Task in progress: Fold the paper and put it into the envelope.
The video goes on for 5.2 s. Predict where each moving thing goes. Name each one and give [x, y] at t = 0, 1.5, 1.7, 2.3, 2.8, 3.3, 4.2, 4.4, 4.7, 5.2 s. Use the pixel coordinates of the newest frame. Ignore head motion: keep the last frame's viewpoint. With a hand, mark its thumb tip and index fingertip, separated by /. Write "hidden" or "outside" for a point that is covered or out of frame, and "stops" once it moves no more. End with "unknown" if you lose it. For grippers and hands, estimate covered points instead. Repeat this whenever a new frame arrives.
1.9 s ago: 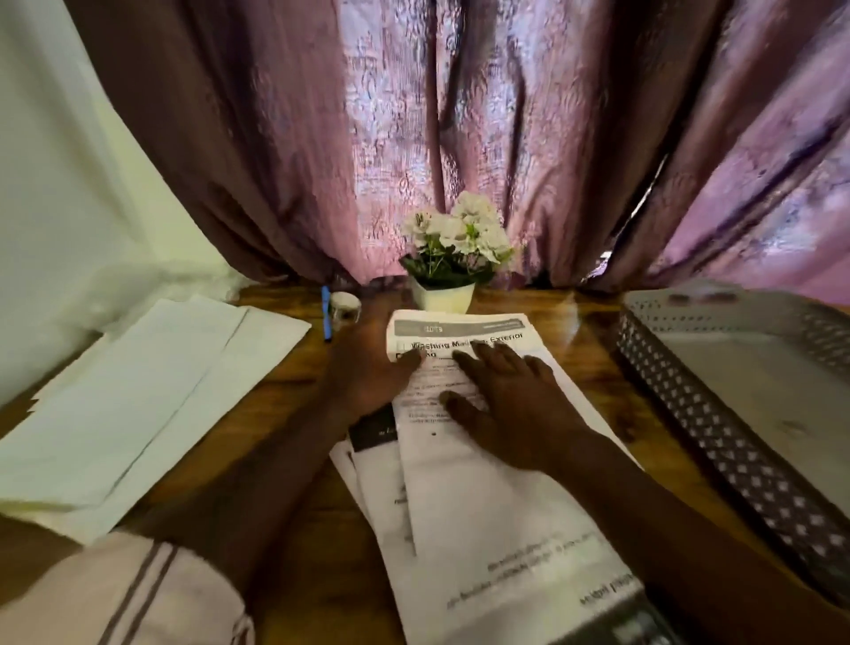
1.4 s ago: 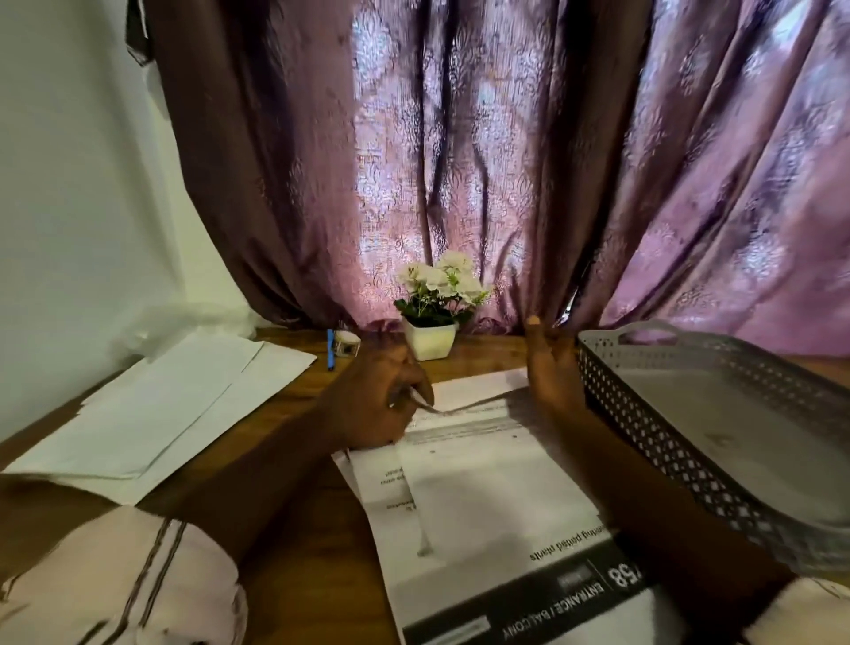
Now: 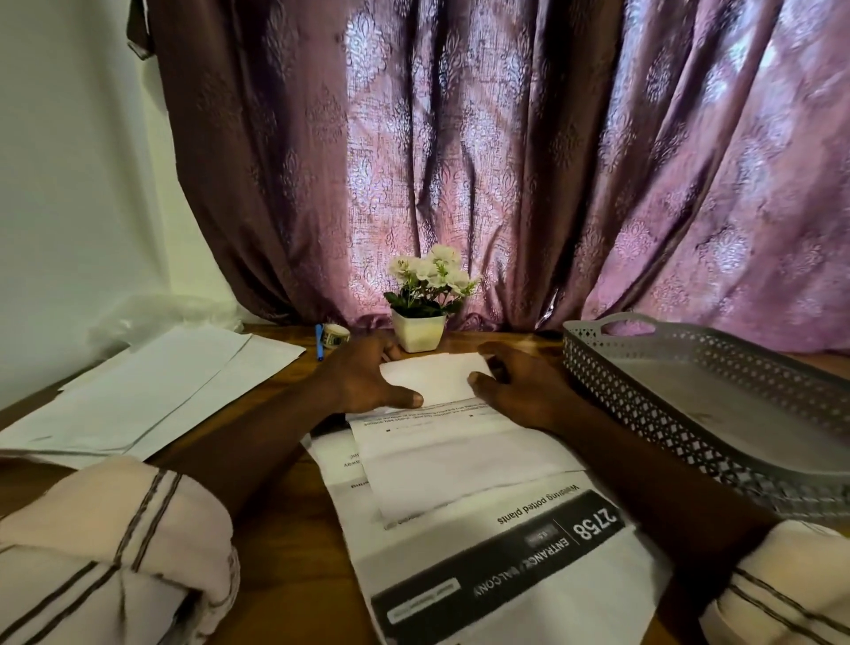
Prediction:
printed sheet titled Washing Machine Exterior Cleaning: [452, 439] [438, 423] [427, 399] [435, 399] [426, 404] [415, 411] [460, 418] [452, 409] [426, 424] [428, 436]
left hand: [423, 399]/[399, 360] [429, 397]/[419, 381] [402, 361]/[408, 352] [429, 393]/[421, 368] [419, 357]/[398, 371] [398, 383]/[352, 394] [327, 347]/[307, 343] [324, 355]/[311, 346] [246, 371]/[215, 353] [267, 372]/[234, 366]
right hand: [471, 377]/[473, 356] [456, 376]/[454, 362] [477, 366]/[472, 360] [464, 381]/[461, 355] [457, 368]/[461, 372] [457, 355]/[479, 362] [406, 401]/[422, 386] [428, 378]/[442, 388] [412, 390]/[412, 396] [407, 397]/[415, 404]

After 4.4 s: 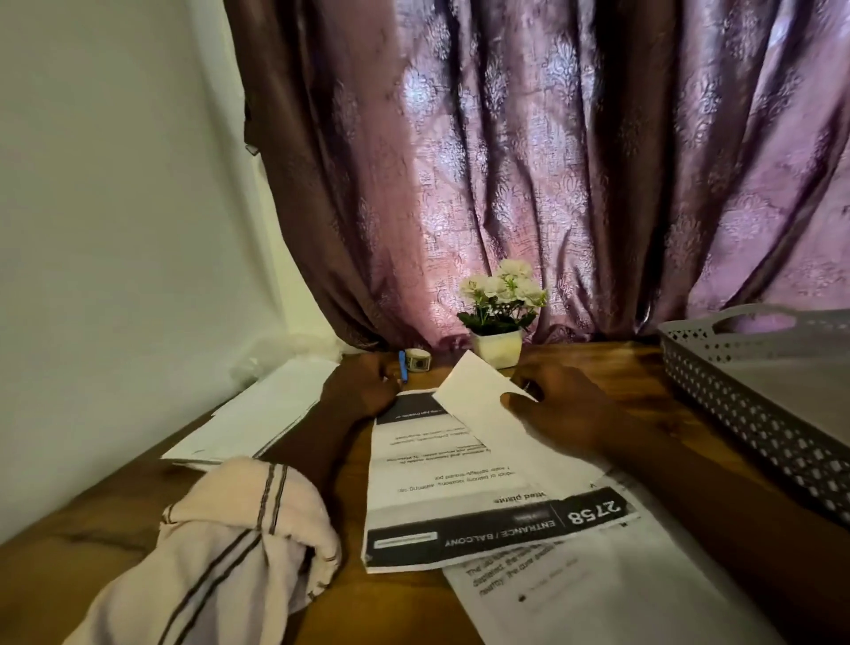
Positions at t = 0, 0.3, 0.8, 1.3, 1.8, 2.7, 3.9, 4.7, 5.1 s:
printed sheet titled Washing Machine Exterior Cleaning: [507, 423] [482, 439] [487, 451] [502, 465] [502, 465] [502, 465] [467, 399] [362, 401] [384, 424]
white envelope with yellow flap strip: [259, 410] [259, 410] [254, 418] [480, 337] [521, 357] [561, 417] [635, 410] [565, 386] [563, 391]
left hand: [406, 377]/[396, 370] [342, 396]/[318, 381] [358, 396]/[332, 391] [505, 381]/[502, 364] [441, 369]/[417, 336] [465, 390]/[461, 371] [517, 444]/[515, 409] [420, 379]/[410, 376] [410, 405]/[401, 406]
right hand: [501, 395]/[515, 404] [484, 407]/[486, 413] [479, 414]/[490, 422] [503, 328]/[499, 323] [580, 325]/[592, 327] [451, 418]/[454, 374] [509, 369]/[510, 339] [472, 408]/[492, 388] [473, 403]/[501, 409]

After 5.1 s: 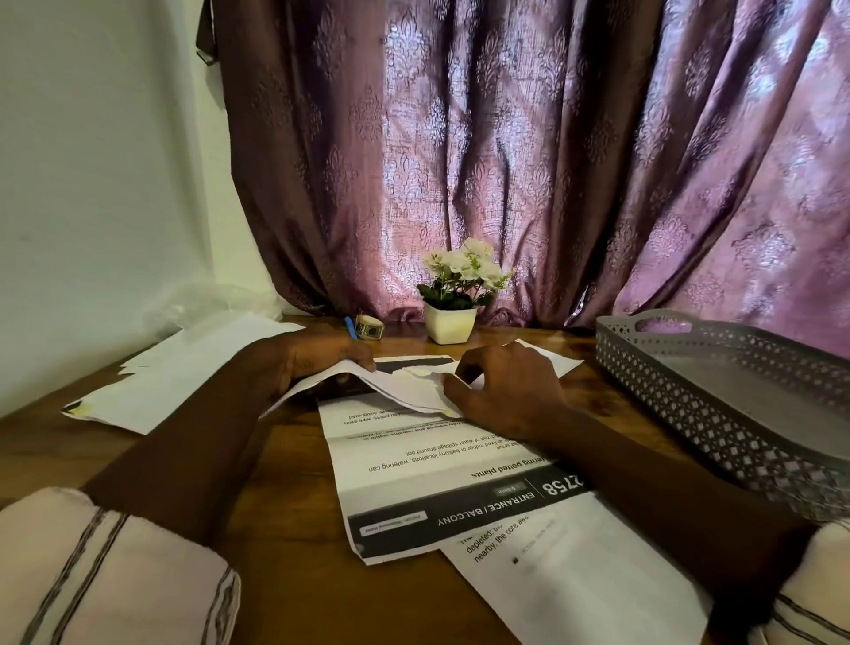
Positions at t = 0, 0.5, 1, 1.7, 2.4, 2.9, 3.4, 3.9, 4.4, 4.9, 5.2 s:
printed sheet titled Washing Machine Exterior Cleaning: [379, 383] [371, 406] [411, 394] [422, 385] hidden hidden hidden hidden hidden hidden hidden
white envelope with yellow flap strip: [525, 366] [525, 374] [539, 371] [536, 378] [509, 389] [505, 392] [502, 391] [507, 393] [505, 390] [464, 337] [411, 372]
left hand: [371, 370]/[362, 371] [427, 365]/[389, 379] [425, 369]/[409, 347] [407, 377]/[395, 352] [398, 380]/[394, 351] [426, 376]/[412, 345] [391, 383]/[393, 362] [387, 374]/[397, 345] [387, 413]/[400, 374] [376, 311]/[373, 302] [370, 398]/[360, 386]
right hand: [440, 372]/[462, 380] [432, 376]/[458, 383] [436, 364]/[447, 368] [433, 364]/[447, 372] [440, 365]/[440, 369] [415, 393]/[413, 366] [416, 395]/[414, 378] [414, 403]/[413, 378] [413, 405]/[412, 362] [449, 341]/[462, 279] [438, 378]/[432, 359]

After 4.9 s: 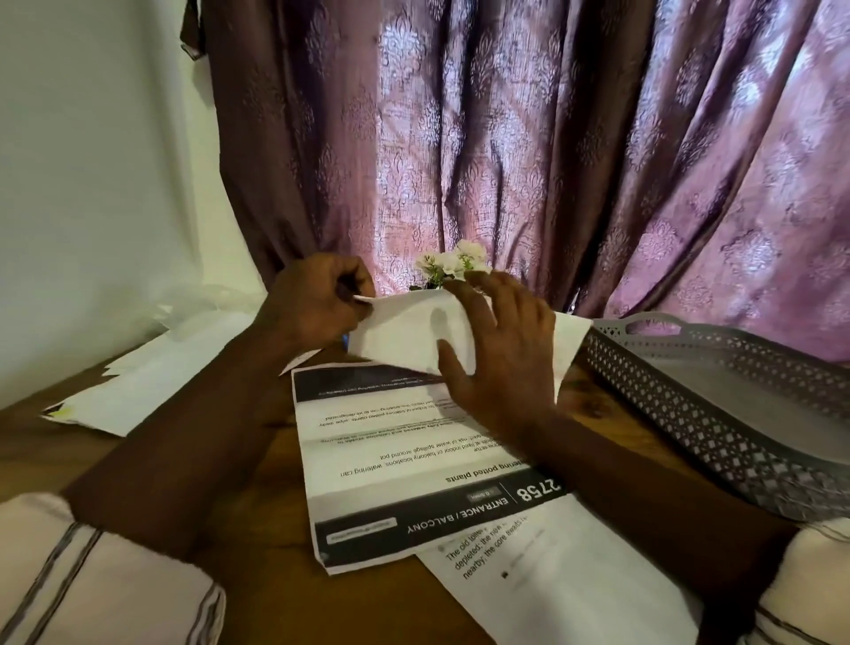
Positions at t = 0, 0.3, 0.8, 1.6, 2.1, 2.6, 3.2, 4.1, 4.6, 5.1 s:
white envelope with yellow flap strip: [458, 339] [404, 374] [409, 397] stops
small roll of stamps: [364, 327] [364, 327] [364, 327] [373, 325] [413, 320] [449, 367] [439, 338] [454, 350] [422, 346] [391, 341]
left hand: [369, 312]/[366, 304] [363, 400]/[352, 388] [426, 385]/[435, 380] [382, 331]/[374, 317] [409, 322]/[400, 323] [433, 375]/[446, 368] [387, 345]/[383, 333] [441, 355]/[449, 348] [457, 366]/[472, 358] [464, 380]/[465, 345]
right hand: [443, 343]/[456, 281] [431, 380]/[425, 361] [443, 391]/[426, 399] [444, 384]/[455, 373] [455, 369]/[462, 333] [457, 373]/[453, 369] [439, 345]/[450, 354] [479, 337]/[467, 348] [480, 384]/[476, 353] [486, 364]/[486, 348]

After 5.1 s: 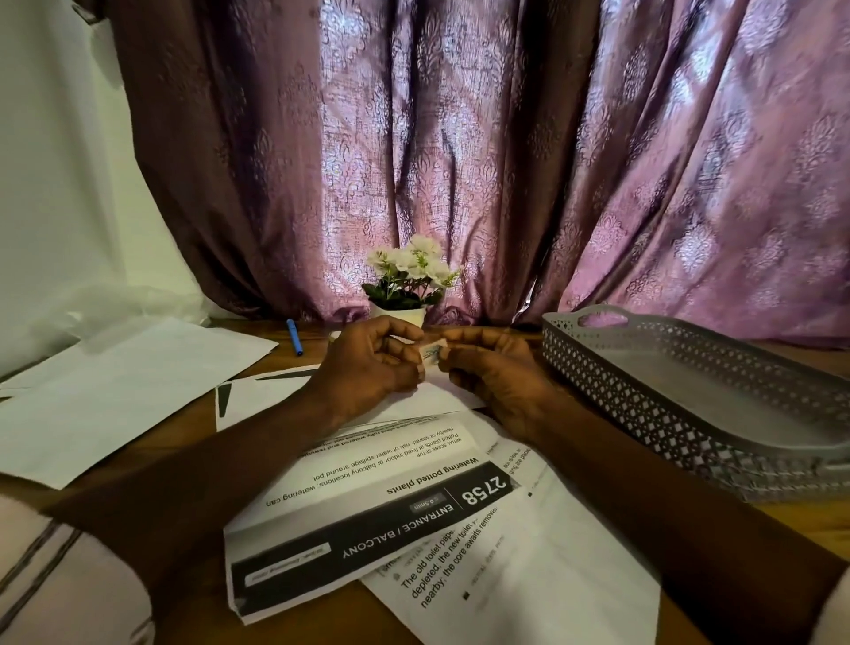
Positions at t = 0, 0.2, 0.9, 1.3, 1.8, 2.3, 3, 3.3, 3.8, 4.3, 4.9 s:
white envelope with yellow flap strip: [352, 403] [352, 403] [352, 403] [352, 403] [352, 403] [352, 403] [352, 403] [352, 403] [352, 403] [354, 398] [375, 368]
single postage stamp: [430, 352] [459, 352] [429, 370] [429, 369] [428, 371] [426, 373] [437, 374] [433, 373] [437, 376] [428, 374] hidden
left hand: [420, 381]/[420, 344] [418, 388]/[419, 360] [419, 383]/[416, 355] [417, 383]/[413, 353] [417, 384]/[413, 353] [415, 383]/[413, 354] [412, 389]/[410, 358] [412, 390]/[413, 359] [410, 393]/[413, 361] [408, 391]/[374, 357] [404, 348]/[414, 310]
right hand: [443, 363]/[442, 346] [465, 349]/[455, 341] [436, 371]/[435, 359] [437, 376]/[440, 357] [430, 374]/[436, 359] [437, 372]/[431, 368] [472, 385]/[442, 371] [443, 383]/[431, 366] [452, 398]/[450, 384] [436, 386]/[441, 349] [460, 335]/[455, 322]

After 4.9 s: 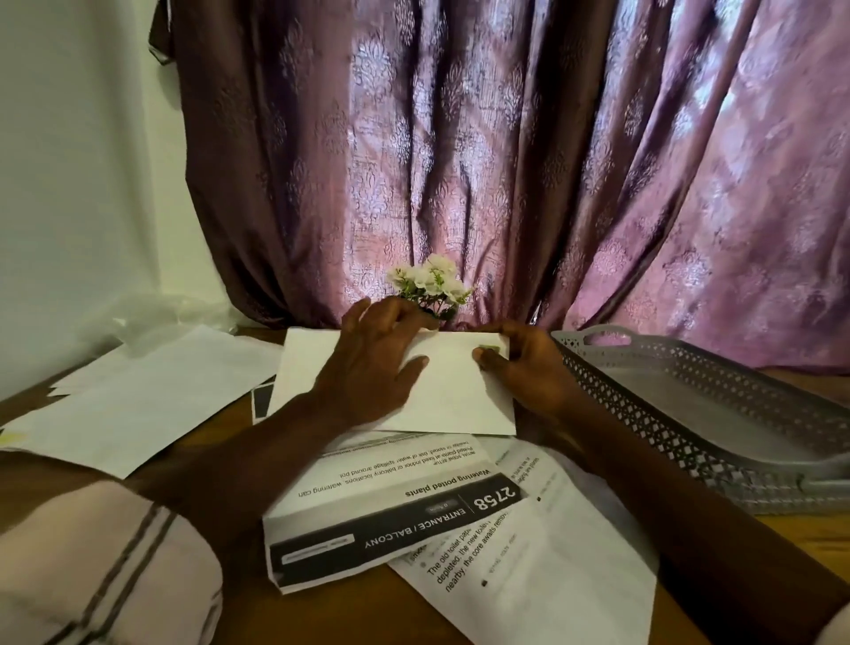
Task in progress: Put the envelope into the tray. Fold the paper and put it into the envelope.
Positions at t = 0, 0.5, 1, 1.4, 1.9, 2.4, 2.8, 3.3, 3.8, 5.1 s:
white envelope with yellow flap strip: [396, 380] [677, 309] [702, 414] [667, 416] stops
printed sheet with black bands numbered 2758: [382, 463] [382, 463] [382, 463] [382, 463] [369, 456] [370, 395] [416, 381] [372, 462] [428, 420] [393, 469]
left hand: [423, 363]/[433, 328] [514, 467]/[514, 430] [510, 464]/[500, 437] [475, 412]/[462, 395] [369, 401]/[346, 385] [322, 330]/[313, 331] [345, 329]/[302, 296] [410, 350]/[400, 342] [373, 342]/[378, 334] [392, 382]/[387, 375]
right hand: [474, 352]/[470, 340] [785, 322]/[791, 305] [781, 412]/[799, 399] [583, 342]/[583, 351] [389, 414]/[399, 403] [430, 391]/[448, 351] [470, 355]/[471, 336] [422, 376]/[417, 365] [472, 349]/[469, 336] [421, 395]/[418, 389]

